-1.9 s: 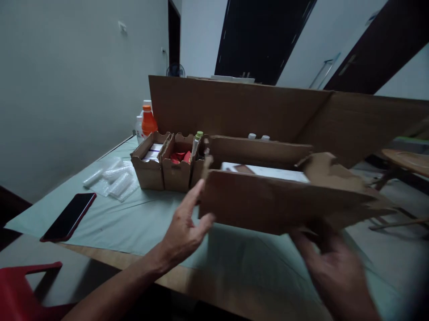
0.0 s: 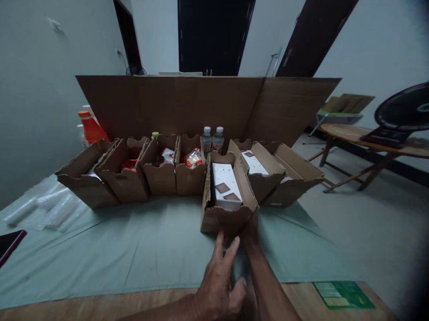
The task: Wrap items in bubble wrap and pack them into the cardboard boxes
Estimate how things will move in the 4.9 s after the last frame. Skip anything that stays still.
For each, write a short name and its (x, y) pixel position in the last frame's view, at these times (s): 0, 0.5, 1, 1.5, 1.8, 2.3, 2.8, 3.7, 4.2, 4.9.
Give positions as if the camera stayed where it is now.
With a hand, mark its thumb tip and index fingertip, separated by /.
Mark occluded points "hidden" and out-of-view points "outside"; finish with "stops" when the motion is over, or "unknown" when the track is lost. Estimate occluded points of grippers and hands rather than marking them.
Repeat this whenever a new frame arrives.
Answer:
cardboard box with white carton: (228, 196) (224, 175) (219, 164) stops
cardboard box with clear and red snack bag: (191, 169) (191, 169) (191, 169) (191, 169) (190, 167) (209, 231) (227, 245) (202, 210) (205, 211) (201, 193)
left hand: (238, 285)/(238, 239) (232, 232)/(233, 209) (225, 236)/(228, 216) (160, 253)/(170, 246) (160, 254)/(167, 247) (146, 247)/(152, 235) (177, 238)/(177, 210) (159, 228)/(153, 206) (159, 228)/(153, 206) (162, 219)/(162, 201)
right hand: (240, 200)/(231, 200) (259, 203)/(241, 201) (253, 202)/(240, 202) (204, 184)/(204, 175) (191, 175)/(186, 175) (244, 283)/(228, 274) unknown

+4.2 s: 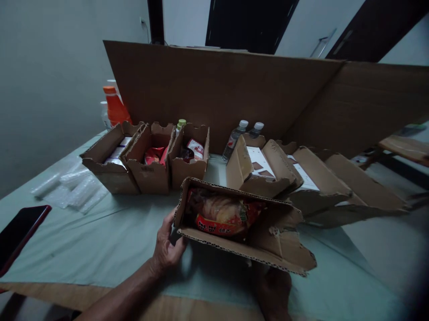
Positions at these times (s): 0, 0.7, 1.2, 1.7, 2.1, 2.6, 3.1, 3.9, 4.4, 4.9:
cardboard box with clear and red snack bag: (238, 225) (235, 203) (237, 204) (230, 204) stops
bubble wrap sheet: (85, 193) (85, 193) (85, 193) (83, 188) (78, 190) (149, 284) (175, 282) (199, 263) (192, 260) (201, 261)
left hand: (185, 233)/(179, 208) (186, 223)/(187, 202) (184, 220)/(187, 201) (86, 197)/(78, 184) (66, 209)/(72, 201) (107, 316)/(129, 297) (142, 306)/(151, 253) (152, 249)/(159, 249) (174, 276)/(181, 243) (164, 236)/(175, 227)
right hand: (253, 255)/(258, 253) (243, 236)/(247, 229) (243, 234)/(247, 229) (247, 237)/(248, 227) (257, 240)/(258, 227) (229, 292)/(232, 260) (182, 289)/(179, 292) (228, 252)/(227, 244) (195, 279)/(192, 252) (231, 267)/(225, 250)

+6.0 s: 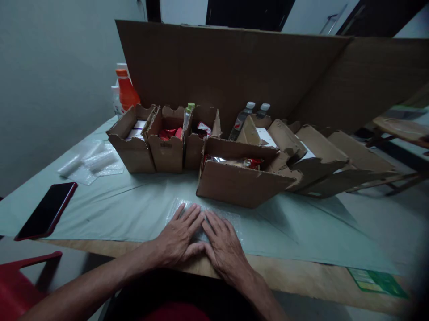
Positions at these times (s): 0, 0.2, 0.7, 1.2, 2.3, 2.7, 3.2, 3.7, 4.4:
bubble wrap sheet: (204, 223) (204, 221) (205, 224) (186, 232) (179, 214) (179, 218) (180, 218) (180, 218) (187, 229)
left hand: (204, 249)/(207, 216) (186, 240)/(190, 214) (174, 221)/(172, 223) (170, 197)/(176, 184) (169, 229)/(172, 207) (163, 241)/(173, 235) (171, 228)/(173, 214) (171, 214)/(175, 208) (182, 226)/(180, 207)
right hand: (204, 239)/(199, 218) (222, 242)/(219, 223) (229, 219)/(227, 216) (196, 257)/(197, 222) (193, 240)/(180, 230) (186, 235)/(179, 236) (187, 234)/(181, 226) (188, 229)/(183, 219) (192, 240)/(190, 238)

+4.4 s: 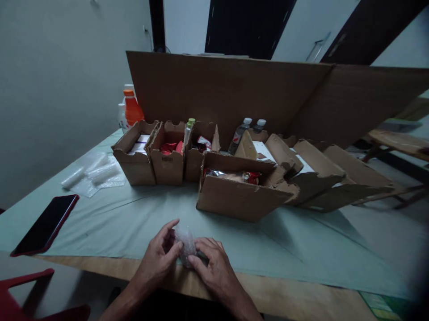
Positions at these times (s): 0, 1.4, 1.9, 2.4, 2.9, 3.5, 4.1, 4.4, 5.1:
cardboard box with clear and red snack bag: (241, 189) (246, 188) (244, 188) (229, 197) (258, 196) (251, 213) (249, 209) (251, 203) (258, 193)
bubble wrap sheet: (186, 245) (255, 200) (255, 203) (255, 207) hidden hidden hidden hidden hidden
left hand: (181, 241)/(180, 221) (216, 201)/(225, 198) (202, 195)/(189, 170) (195, 217)/(185, 189) (207, 222)/(190, 184) (212, 221)/(199, 193) (203, 226)/(194, 203) (217, 214)/(200, 189) (232, 198)/(221, 181)
right hand: (191, 257)/(189, 255) (272, 200)/(261, 205) (314, 203)/(310, 193) (258, 216)/(252, 213) (285, 220)/(279, 218) (271, 239)/(273, 234) (267, 238)/(264, 223) (261, 233)/(265, 221) (256, 227)/(264, 220)

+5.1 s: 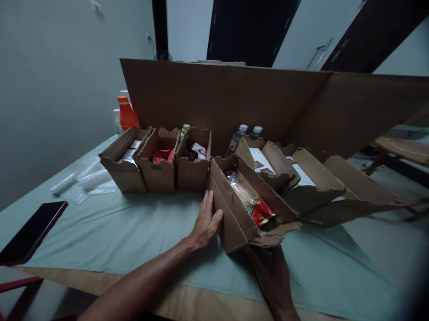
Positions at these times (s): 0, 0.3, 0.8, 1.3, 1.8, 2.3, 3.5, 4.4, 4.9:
cardboard box with clear and red snack bag: (248, 205) (245, 202) (235, 177) (224, 168) (218, 154) stops
cardboard box with dark red packets: (194, 160) (194, 160) (194, 160) (194, 160) (194, 160) (183, 163) (229, 215) (226, 202) (226, 202)
bubble wrap sheet: (96, 182) (96, 182) (96, 182) (96, 182) (96, 182) (96, 182) (96, 182) (96, 182) (90, 174)
left hand: (221, 210)/(212, 190) (219, 209)/(213, 191) (211, 200)/(208, 191) (206, 199)/(204, 191) (203, 198)/(203, 190) (181, 203)/(177, 194) (192, 233)/(187, 202) (151, 212)/(153, 192) (93, 175)/(96, 169)
right hand: (245, 242)/(256, 233) (241, 241)/(249, 232) (232, 205)/(234, 207) (212, 199)/(213, 189) (205, 182)/(207, 172) (198, 172)/(194, 171) (248, 243)/(249, 231) (250, 232)/(252, 229) unknown

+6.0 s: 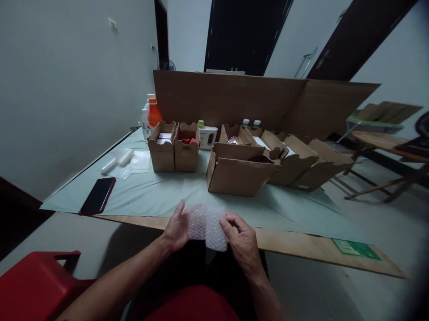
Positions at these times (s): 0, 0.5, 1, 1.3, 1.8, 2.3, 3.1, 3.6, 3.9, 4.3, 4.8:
bubble wrap sheet: (206, 226) (205, 223) (209, 219) (216, 207) (215, 208) (215, 209) (198, 206) (197, 199) (197, 198) (195, 199) (193, 201)
left hand: (189, 201)/(204, 209) (193, 222)/(199, 219) (189, 214)/(189, 217) (191, 206)/(190, 202) (214, 221)/(213, 201) (192, 203)/(188, 201) (190, 188)/(196, 181) (188, 216)/(195, 209) (188, 209)/(190, 195) (190, 214)/(195, 205) (188, 208)/(189, 200)
right hand: (220, 218)/(221, 224) (240, 221)/(229, 215) (233, 216)/(229, 213) (240, 204)/(244, 201) (220, 215)/(215, 205) (239, 205)/(238, 200) (206, 222)/(200, 216) (212, 211)/(207, 209) (212, 218)/(204, 208) (205, 211)/(198, 210) (203, 211)/(197, 206)

